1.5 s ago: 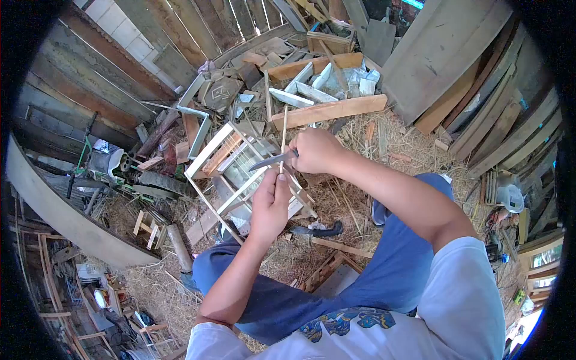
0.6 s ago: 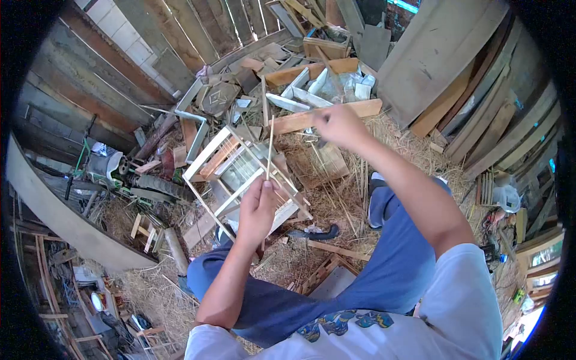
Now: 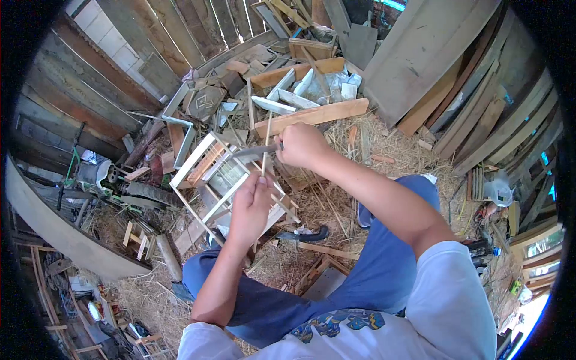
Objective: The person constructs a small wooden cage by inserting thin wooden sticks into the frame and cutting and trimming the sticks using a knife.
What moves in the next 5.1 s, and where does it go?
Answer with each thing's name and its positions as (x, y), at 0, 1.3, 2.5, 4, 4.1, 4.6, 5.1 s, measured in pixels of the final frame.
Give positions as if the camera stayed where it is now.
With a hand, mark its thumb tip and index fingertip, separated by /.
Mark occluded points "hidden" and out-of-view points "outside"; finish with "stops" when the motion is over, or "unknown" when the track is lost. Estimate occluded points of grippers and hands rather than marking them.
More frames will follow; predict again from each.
thin wooden stick: (264, 167) (265, 176) (260, 179) (293, 196) (267, 185) (262, 177) (261, 178)
knife with a dark handle: (266, 149) (287, 125) (261, 166) (306, 102) (304, 109) (264, 166) (266, 157)
left hand: (263, 181)/(271, 187) (264, 187)/(275, 194) (260, 189)/(269, 190) (290, 209)/(293, 213) (268, 195)/(275, 201) (264, 188)/(266, 192) (260, 185)/(268, 193)
right hand: (280, 149)/(288, 148) (290, 129)/(296, 132) (278, 166)/(280, 163) (305, 107)/(314, 112) (302, 113)/(308, 117) (274, 161)/(282, 161) (276, 150)/(288, 152)

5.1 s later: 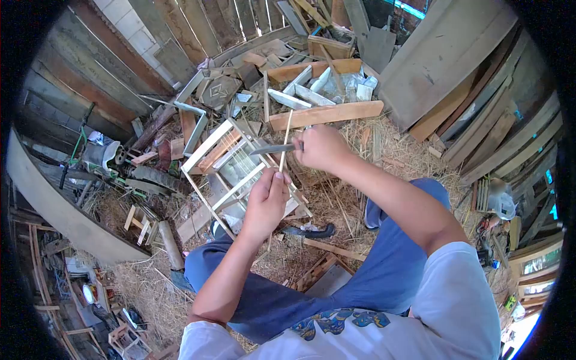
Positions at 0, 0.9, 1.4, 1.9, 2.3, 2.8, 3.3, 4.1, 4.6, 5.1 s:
thin wooden stick: (282, 166) (223, 142) (260, 148) (259, 149) (269, 150) (269, 157) (270, 167) (265, 159) (274, 150) (280, 151)
knife with a dark handle: (285, 148) (304, 125) (321, 106) (295, 109) (274, 142) (275, 147) (280, 130) (288, 102) (291, 106) (300, 113)
left hand: (280, 174)/(287, 183) (215, 142)/(221, 134) (241, 157)/(234, 150) (258, 154)/(265, 161) (268, 155)/(276, 165) (270, 163)/(269, 167) (268, 178)/(268, 183) (261, 163)/(269, 167) (270, 156)/(280, 161) (273, 157)/(283, 163)
right hand: (297, 141)/(308, 145) (285, 140)/(288, 147) (302, 123)/(310, 127) (305, 115)/(305, 111) (286, 145)/(295, 142) (283, 150)/(297, 145) (332, 97)/(337, 104) (295, 109)/(307, 119) (300, 113)/(307, 123) (293, 124)/(302, 127)

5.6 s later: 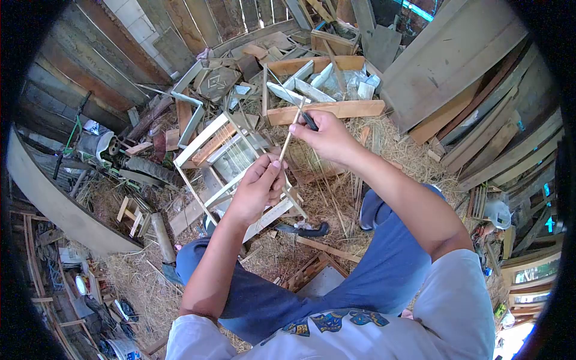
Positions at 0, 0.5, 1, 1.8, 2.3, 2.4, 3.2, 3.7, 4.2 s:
thin wooden stick: (283, 155) (279, 156) (272, 153) (266, 152) (252, 166) (245, 166) (258, 153) (255, 161) (265, 149)
knife with a dark handle: (301, 112) (298, 118) (280, 135) (269, 150) (357, 74) (330, 87) (273, 138) (277, 126) (264, 156)
left hand: (278, 161)/(285, 168) (279, 164)/(282, 168) (272, 160)/(277, 165) (264, 166)/(264, 162) (249, 180)/(249, 184) (245, 174)/(248, 178) (259, 165)/(261, 168) (255, 169)/(262, 178) (262, 164)/(268, 169)
right hand: (291, 128)/(296, 131) (295, 130)/(301, 133) (288, 143)/(304, 143) (276, 155)/(295, 155) (348, 80)/(350, 85) (326, 96)/(329, 100) (281, 142)/(294, 140) (289, 134)/(297, 134) (277, 159)/(290, 155)

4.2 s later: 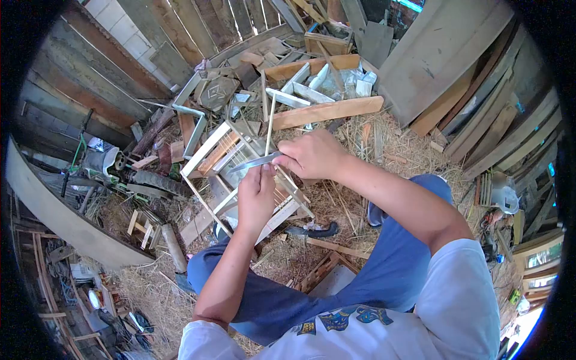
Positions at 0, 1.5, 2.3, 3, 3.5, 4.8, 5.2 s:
thin wooden stick: (267, 153) (274, 173) (275, 165) (265, 161) (267, 171) (266, 159) (265, 163)
knife with a dark handle: (267, 159) (362, 73) (283, 131) (264, 162) (288, 119) (269, 159) (276, 148)
left hand: (266, 167)/(271, 172) (271, 181)/(280, 191) (273, 176)/(281, 187) (261, 170)/(269, 178) (265, 185)/(270, 194) (265, 171)/(271, 178) (263, 173)/(267, 180)
right hand: (280, 161)/(292, 157) (359, 75)/(360, 82) (294, 138)/(305, 139) (276, 165)/(291, 164) (299, 119)/(304, 122) (280, 163)/(298, 163) (283, 157)/(299, 156)

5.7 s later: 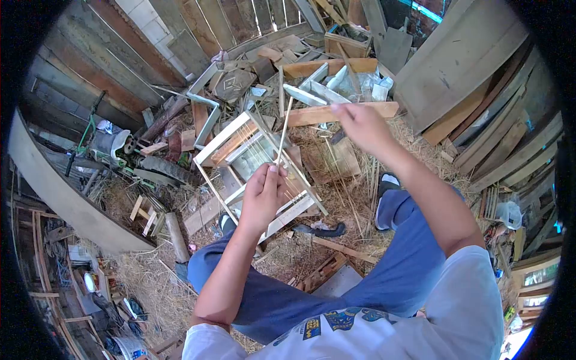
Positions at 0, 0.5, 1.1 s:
knife with a dark handle: (330, 105) (292, 148) (290, 154)
left hand: (274, 165)/(286, 174) (285, 163)/(294, 167) (287, 168)/(293, 175)
right hand: (335, 105)/(345, 123) (303, 152)/(319, 154) (302, 157)/(316, 152)

